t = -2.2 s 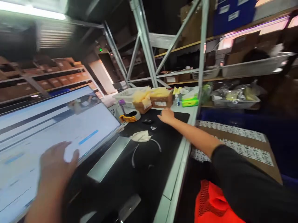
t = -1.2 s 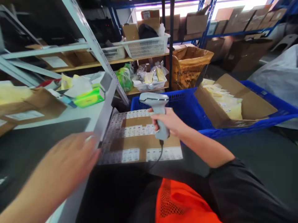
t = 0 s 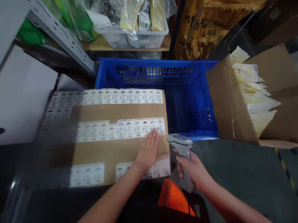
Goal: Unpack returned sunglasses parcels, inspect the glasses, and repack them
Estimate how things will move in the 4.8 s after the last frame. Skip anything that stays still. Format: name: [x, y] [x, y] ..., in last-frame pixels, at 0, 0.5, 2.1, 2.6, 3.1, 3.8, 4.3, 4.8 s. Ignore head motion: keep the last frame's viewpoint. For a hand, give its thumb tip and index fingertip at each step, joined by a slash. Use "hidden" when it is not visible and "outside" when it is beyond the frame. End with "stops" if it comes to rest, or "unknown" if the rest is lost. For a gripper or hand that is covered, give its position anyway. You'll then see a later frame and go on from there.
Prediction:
grey barcode scanner: [183, 157] [174, 153] hidden hidden hidden hidden hidden hidden
right hand: [176, 157]/[174, 152] [168, 151]/[169, 149] unknown

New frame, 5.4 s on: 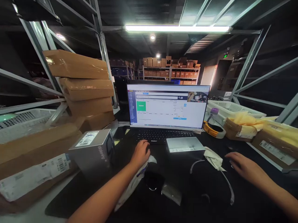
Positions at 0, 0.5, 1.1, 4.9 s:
mirrored sunglasses: [211, 185] [212, 184] [183, 156] hidden
left hand: [147, 149]/[150, 145] [148, 145]/[149, 141] [161, 159]/[162, 150] unknown
right hand: [230, 161]/[224, 157] [239, 194]/[230, 189] [207, 167]/[200, 168] [180, 215]/[172, 165]

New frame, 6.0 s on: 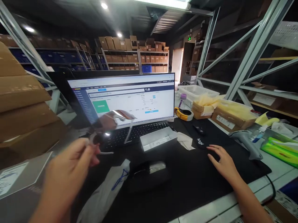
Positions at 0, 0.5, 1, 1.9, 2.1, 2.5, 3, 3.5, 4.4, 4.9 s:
mirrored sunglasses: [109, 124] [185, 171] [196, 189] [178, 149] [180, 149] [185, 147] [192, 193] [193, 191] [173, 184] [162, 183]
grey drawstring pouch: [106, 193] [106, 193] [106, 193] [112, 198] [110, 191] [148, 161] [152, 160] [152, 159] [153, 160] [149, 156]
left hand: [93, 145]/[94, 151] [153, 171]/[165, 167] [178, 217]/[180, 210] [124, 174]/[123, 171] [118, 169]/[120, 167] [138, 172]/[147, 170] [145, 176]/[145, 181] [153, 170]/[151, 177] [155, 178]/[153, 188] [153, 176]/[150, 186]
right hand: [208, 154]/[206, 149] [207, 163]/[200, 155] [199, 190]/[203, 200] [191, 159]/[187, 155] [193, 158]/[188, 155] [197, 157]/[193, 152] [210, 198]/[202, 196] [214, 201]/[205, 192] [194, 201]/[187, 189] [181, 197]/[170, 188]

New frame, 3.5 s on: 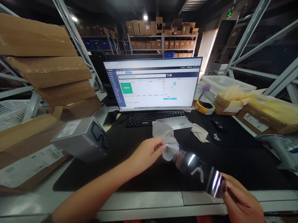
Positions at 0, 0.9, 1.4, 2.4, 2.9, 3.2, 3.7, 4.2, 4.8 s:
mirrored sunglasses: [199, 173] [182, 162] [171, 158] [169, 136] hidden hidden hidden hidden hidden
grey drawstring pouch: [165, 138] [165, 138] [163, 134] [163, 131] [157, 135] [161, 138] [149, 137] [149, 144] [157, 137]
left hand: [165, 146]/[163, 151] [167, 152]/[164, 159] [165, 149]/[161, 157] [160, 139]/[154, 147] [163, 153]/[161, 159] [152, 137]/[150, 130] [153, 151]/[156, 151] [148, 161]/[141, 168] [138, 155]/[137, 160]
right hand: [220, 186]/[211, 177] [199, 180]/[194, 169] [188, 173]/[178, 164] [178, 141]/[176, 147] [167, 141]/[164, 142] [168, 143]/[164, 137] [160, 141]/[157, 142] [158, 150]/[153, 149] [208, 133]/[207, 132]

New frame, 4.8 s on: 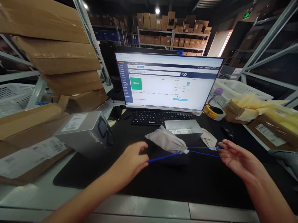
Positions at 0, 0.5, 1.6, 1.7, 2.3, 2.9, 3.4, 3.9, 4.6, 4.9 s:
grey drawstring pouch: [167, 141] [179, 147] [158, 159] [162, 163] [171, 154] hidden hidden hidden hidden hidden
black glasses case: [170, 164] [170, 164] [170, 164] [170, 164] [171, 162] [172, 161] [182, 169] [172, 170] [168, 174] [173, 173]
left hand: [146, 158]/[144, 163] [166, 142]/[167, 146] [162, 181]/[163, 173] [162, 178]/[160, 170] [158, 172]/[158, 145] [165, 167]/[170, 143] [165, 176]/[173, 153] [151, 184]/[152, 160] [156, 170]/[146, 180] [196, 181]/[187, 185]
right hand: [226, 143]/[224, 142] [197, 156]/[201, 132] [166, 157]/[159, 156] [166, 166]/[162, 165] [197, 176]/[188, 158] [203, 162]/[198, 156] [192, 192]/[191, 150] [186, 184]/[179, 155] [182, 182]/[169, 158] [179, 176]/[171, 167]

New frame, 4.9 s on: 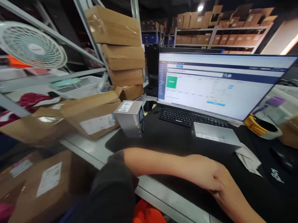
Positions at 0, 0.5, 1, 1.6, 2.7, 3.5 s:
black glasses case: [197, 173] [207, 174] [211, 172] [216, 186] [222, 166] [222, 166]
silver inner box tray: [216, 138] [216, 138] [216, 138] [216, 138] [191, 138] [180, 148]
left hand: [225, 191]/[213, 191] [203, 198]/[203, 160] [192, 173]/[197, 149] [190, 185]/[219, 165] [174, 143]/[174, 147] [180, 172]/[176, 168]
right hand: [202, 179]/[194, 168] [219, 174]/[210, 167] [256, 179]/[236, 171] [250, 174]/[238, 158] [251, 158]/[246, 148] [177, 155]/[179, 141]

